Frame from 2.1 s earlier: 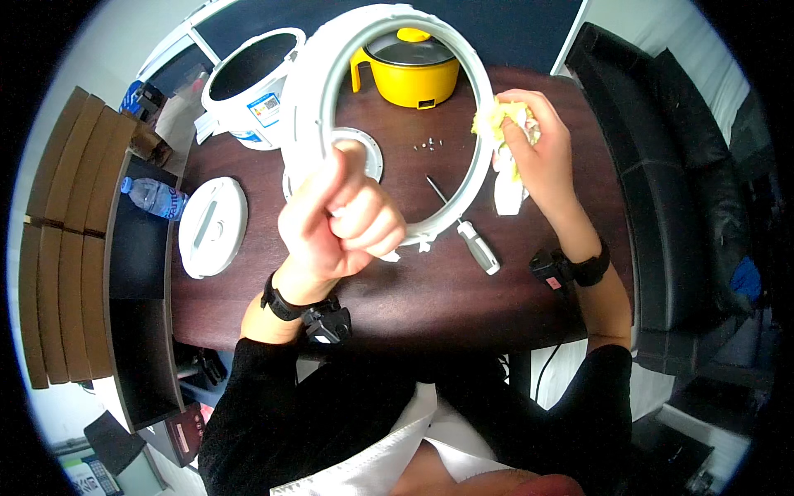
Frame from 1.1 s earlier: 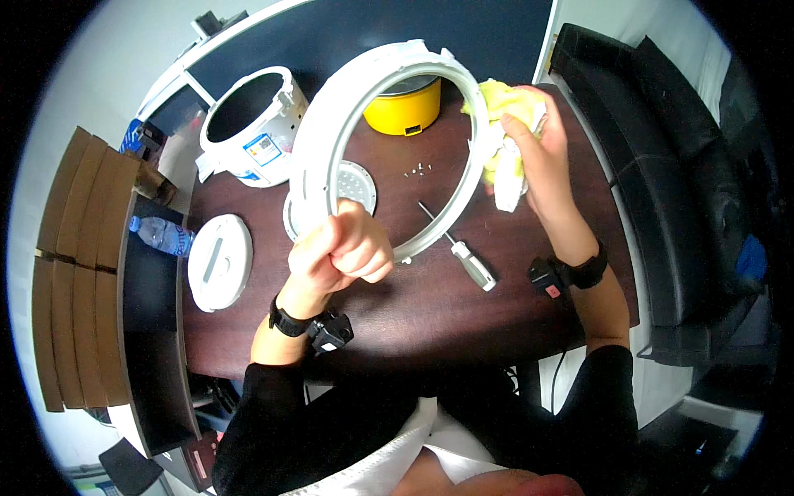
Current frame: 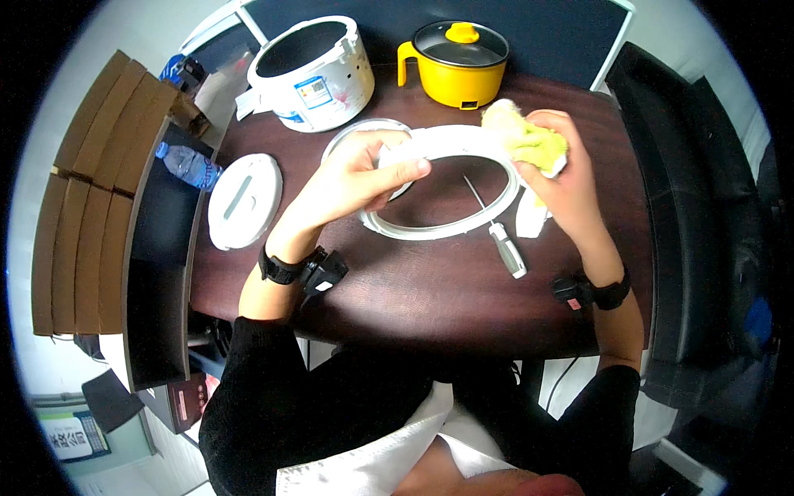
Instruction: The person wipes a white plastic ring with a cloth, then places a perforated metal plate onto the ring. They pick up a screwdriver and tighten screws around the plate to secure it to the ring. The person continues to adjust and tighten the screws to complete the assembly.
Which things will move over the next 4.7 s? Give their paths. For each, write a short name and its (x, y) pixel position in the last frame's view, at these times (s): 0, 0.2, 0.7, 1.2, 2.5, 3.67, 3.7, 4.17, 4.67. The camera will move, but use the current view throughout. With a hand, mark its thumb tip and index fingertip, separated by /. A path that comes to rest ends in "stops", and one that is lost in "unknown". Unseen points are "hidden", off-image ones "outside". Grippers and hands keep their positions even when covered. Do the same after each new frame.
white plastic ring: (440, 182) (434, 188) (436, 187) (460, 193) (453, 189) (407, 193) (406, 193) (375, 142) (377, 139)
yellow and white cloth: (530, 151) (481, 154) (445, 149) (436, 159) (529, 181) (497, 234) (496, 233) (515, 174) (570, 157)
left hand: (427, 169)/(421, 173) (443, 177)/(430, 177) (459, 173)/(449, 164) (481, 191)/(469, 165) (473, 177)/(455, 165) (364, 184)/(356, 197) (361, 186)/(353, 199) (272, 175)/(296, 201) (273, 176)/(302, 195)
right hand: (518, 163)/(531, 123) (501, 173)/(506, 134) (511, 174)/(487, 146) (517, 182)/(494, 157) (544, 202)/(537, 162) (478, 223)/(482, 204) (477, 222)/(481, 201) (492, 189)/(510, 138) (552, 163)/(571, 126)

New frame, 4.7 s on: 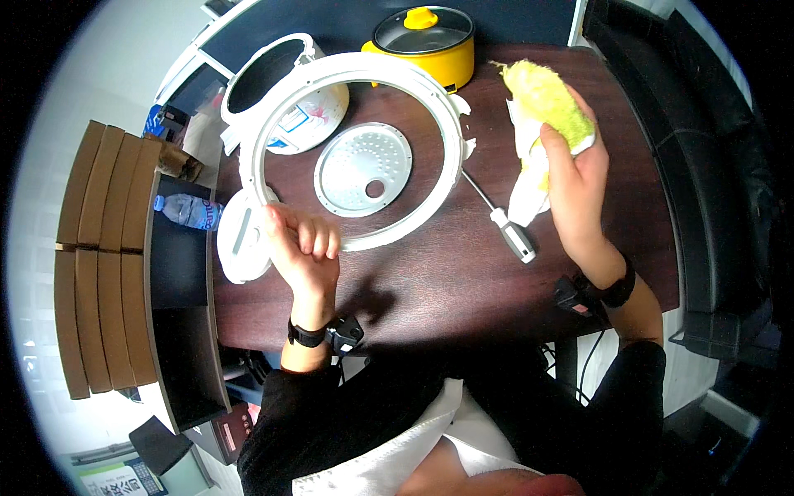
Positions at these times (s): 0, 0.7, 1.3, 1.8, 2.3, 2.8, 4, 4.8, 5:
white plastic ring: (354, 151) (356, 152) (371, 162) (404, 184) (414, 203) (416, 207) (402, 197) (395, 187) (392, 187)
yellow and white cloth: (543, 130) (467, 163) (523, 160) (493, 234) stops
left hand: (260, 212)/(293, 223) (278, 227)/(309, 246) (317, 203)/(330, 207) (359, 207)/(363, 183) (400, 223)/(392, 212) (403, 219)/(392, 213) (388, 184)/(387, 197) (378, 168)/(377, 181) (370, 164)/(374, 175)
right hand: (539, 134)/(551, 90) (460, 146)/(462, 108) (560, 144)/(553, 115) (539, 190)/(544, 150) (426, 158)/(424, 146) (435, 158)/(440, 160) (432, 155)/(421, 183) (499, 122)/(487, 143) (502, 127)/(494, 147)

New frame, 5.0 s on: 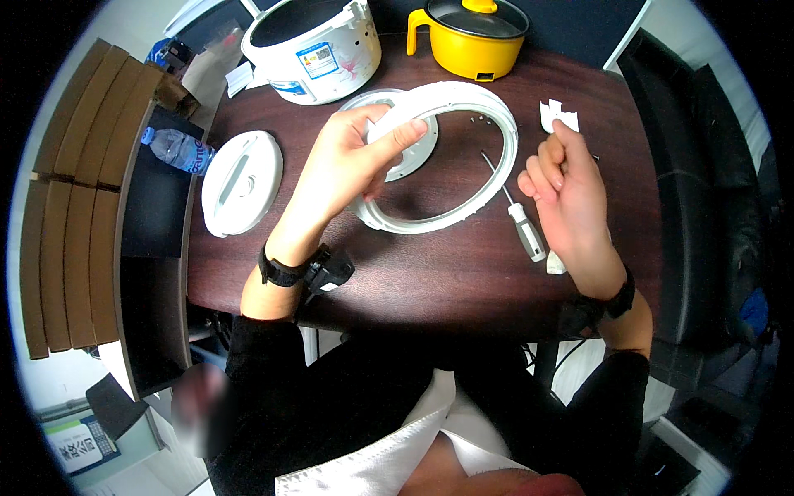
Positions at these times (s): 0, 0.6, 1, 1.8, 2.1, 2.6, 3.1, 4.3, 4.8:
white plastic ring: (435, 157) (435, 169) (438, 170) (435, 180) (437, 181) (441, 186) (445, 180) (483, 128) (439, 172)
left hand: (422, 128)/(414, 141) (417, 126)/(406, 149) (422, 126)/(416, 145) (429, 141)/(422, 156) (433, 149)/(422, 164) (436, 158)/(425, 174) (440, 153)/(430, 168) (344, 136)/(362, 131) (356, 151)/(363, 143)
right hand: (561, 128)/(549, 145) (472, 126)/(498, 110) (489, 122)/(495, 104) (480, 122)/(500, 122) (501, 113)/(516, 120) (512, 95)/(505, 98) (502, 89)/(492, 93) (578, 97)/(569, 116) (514, 113)/(515, 139)

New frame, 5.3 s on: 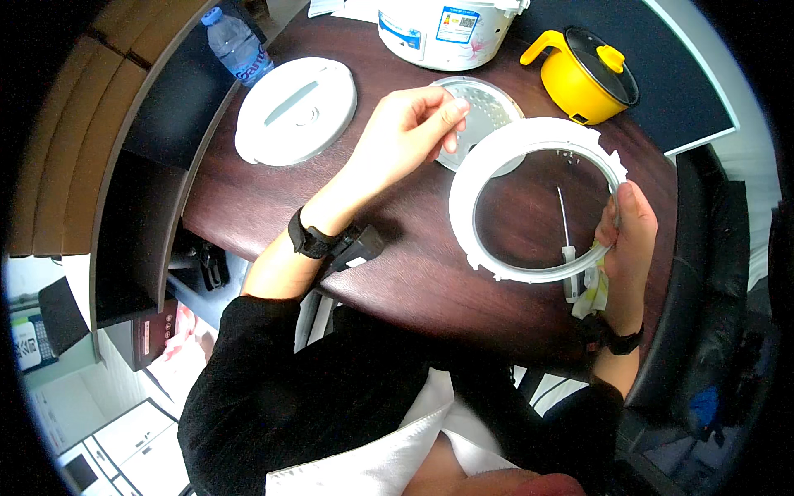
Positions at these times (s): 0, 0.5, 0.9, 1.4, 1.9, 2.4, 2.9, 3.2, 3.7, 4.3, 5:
white plastic ring: (537, 200) (540, 203) (498, 238) (485, 263) (481, 261) (481, 262) (479, 259) (471, 253) stops
perforated metal plate: (473, 126) (473, 126) (473, 126) (473, 126) (473, 126) (473, 126) (470, 127) (467, 125) (468, 121) (468, 238) (471, 246)
left hand: (468, 110)/(463, 129) (463, 124)/(460, 132) (437, 119)/(422, 124) (417, 120)/(396, 115) (414, 116)/(395, 116) (411, 113)/(396, 121) (422, 113)/(400, 115) (419, 113)/(395, 117) (424, 111)/(400, 118) (418, 264)/(397, 276) (418, 265)/(401, 274)
right hand: (622, 182)/(612, 199) (613, 183)/(603, 197) (560, 194)/(551, 211) (528, 212)/(531, 212) (525, 144)/(546, 155) (526, 223)/(549, 222) (524, 220)/(548, 231) (522, 212)/(551, 230) (511, 128)/(530, 142) (527, 234)/(543, 239) (526, 250)/(546, 258)

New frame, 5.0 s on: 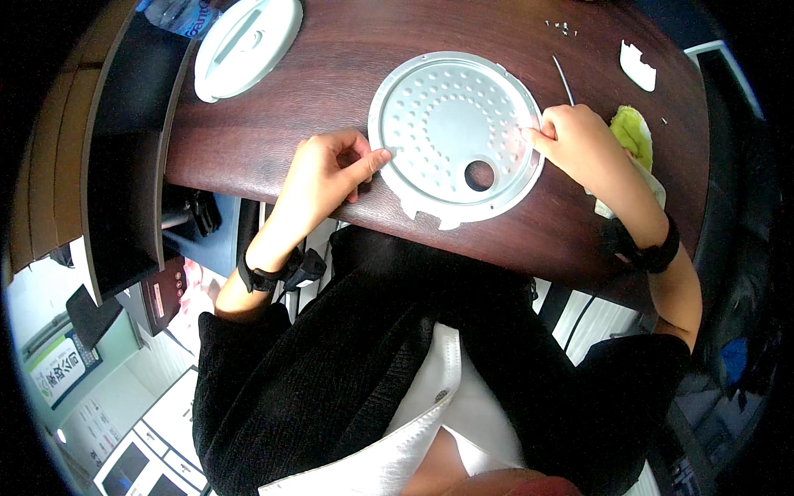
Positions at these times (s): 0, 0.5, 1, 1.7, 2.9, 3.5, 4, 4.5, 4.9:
white plastic ring: (455, 141) (455, 141) (455, 141) (457, 143) (469, 67) (473, 62) (472, 60) stops
perforated metal plate: (455, 131) (454, 124) (454, 120) (457, 134) (473, 64) (479, 61) stops
left hand: (386, 155)/(370, 170) (381, 146)/(367, 159) (381, 145)/(373, 155) (383, 141)/(371, 153) (404, 37)/(391, 44) (408, 53)/(398, 34) (409, 49)/(402, 24) (405, 54)/(426, 2) (404, 69)/(444, 25)
right hand: (526, 131)/(554, 143) (525, 120)/(553, 133) (527, 107)/(554, 115) (528, 125)/(556, 137) (536, 69)/(562, 91) (531, 77)/(565, 96) (536, 80)/(566, 75) (494, 112)/(488, 52) (490, 115)/(487, 54)

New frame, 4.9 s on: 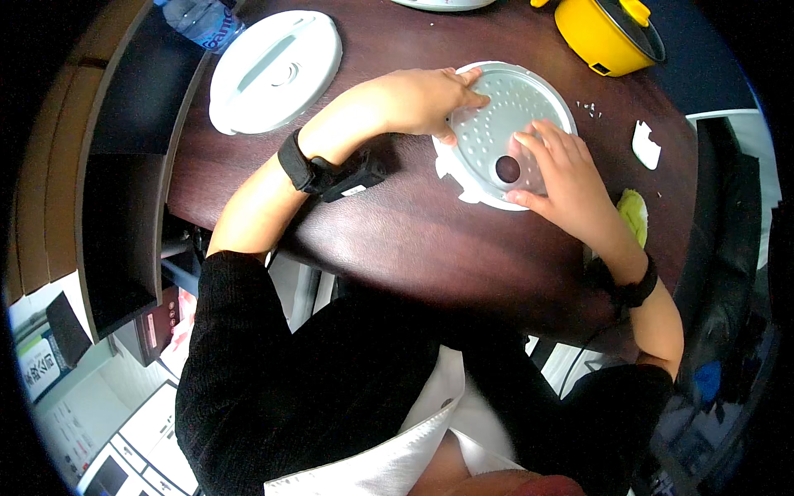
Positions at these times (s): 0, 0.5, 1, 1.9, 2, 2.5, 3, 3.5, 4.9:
perforated metal plate: (509, 133) (508, 132) (508, 131) (509, 133) (508, 133) (515, 126) (537, 106) (560, 18) (531, 128)
left hand: (442, 137)/(487, 96) (467, 93)/(479, 61) (451, 112)/(450, 85) (445, 124)/(454, 82) (446, 124)/(454, 82) (485, 77)/(460, 59) (509, 125)/(521, 100) (503, 12)/(496, 7) (496, 180)/(502, 159)
right hand: (516, 196)/(524, 137) (525, 204)/(522, 157) (511, 206)/(499, 168) (518, 205)/(516, 160) (519, 206)/(518, 165) (541, 190)/(541, 181) (574, 142)/(575, 130) (614, 94)/(632, 86) (579, 114)/(565, 100)

